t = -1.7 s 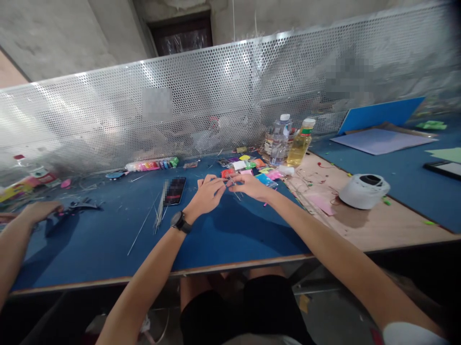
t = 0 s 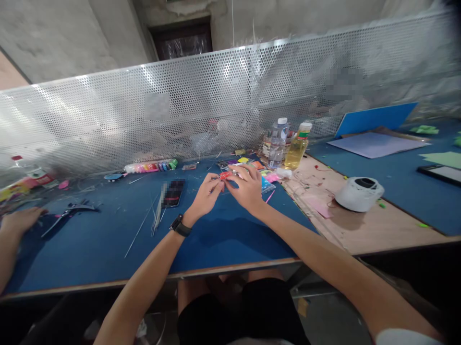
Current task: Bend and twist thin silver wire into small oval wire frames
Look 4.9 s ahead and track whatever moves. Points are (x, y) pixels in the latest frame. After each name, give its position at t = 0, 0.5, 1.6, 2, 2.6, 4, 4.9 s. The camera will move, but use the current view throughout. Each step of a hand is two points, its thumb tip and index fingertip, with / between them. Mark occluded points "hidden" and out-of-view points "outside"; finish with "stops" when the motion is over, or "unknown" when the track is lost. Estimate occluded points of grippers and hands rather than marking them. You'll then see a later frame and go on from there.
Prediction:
oval silver wire frame: (225, 183) (228, 182) (230, 191) (231, 193) (228, 196) (223, 187) (225, 187)
right hand: (227, 181)/(224, 182) (227, 180)/(234, 164) (228, 178)/(227, 181) (227, 179)/(228, 181) (225, 184)/(225, 188) (222, 184)/(220, 186) (226, 185)/(222, 182)

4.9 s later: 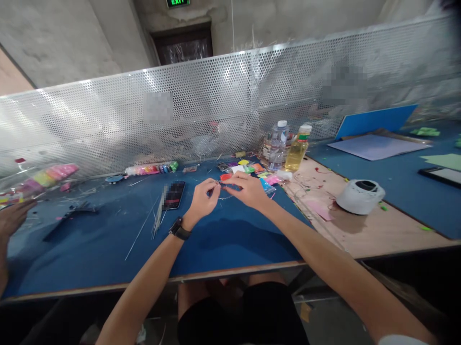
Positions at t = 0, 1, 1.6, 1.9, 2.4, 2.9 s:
oval silver wire frame: (226, 190) (229, 194) (230, 199) stops
left hand: (221, 185)/(219, 197) (223, 187)/(221, 199) (223, 188)/(222, 199) (225, 190)/(223, 202) (225, 193)/(221, 203) (222, 199)/(221, 205)
right hand: (226, 188)/(223, 184) (229, 178)/(231, 189) (227, 181)/(231, 193) (227, 185)/(230, 193) (231, 182)/(234, 193) (228, 187)/(233, 192)

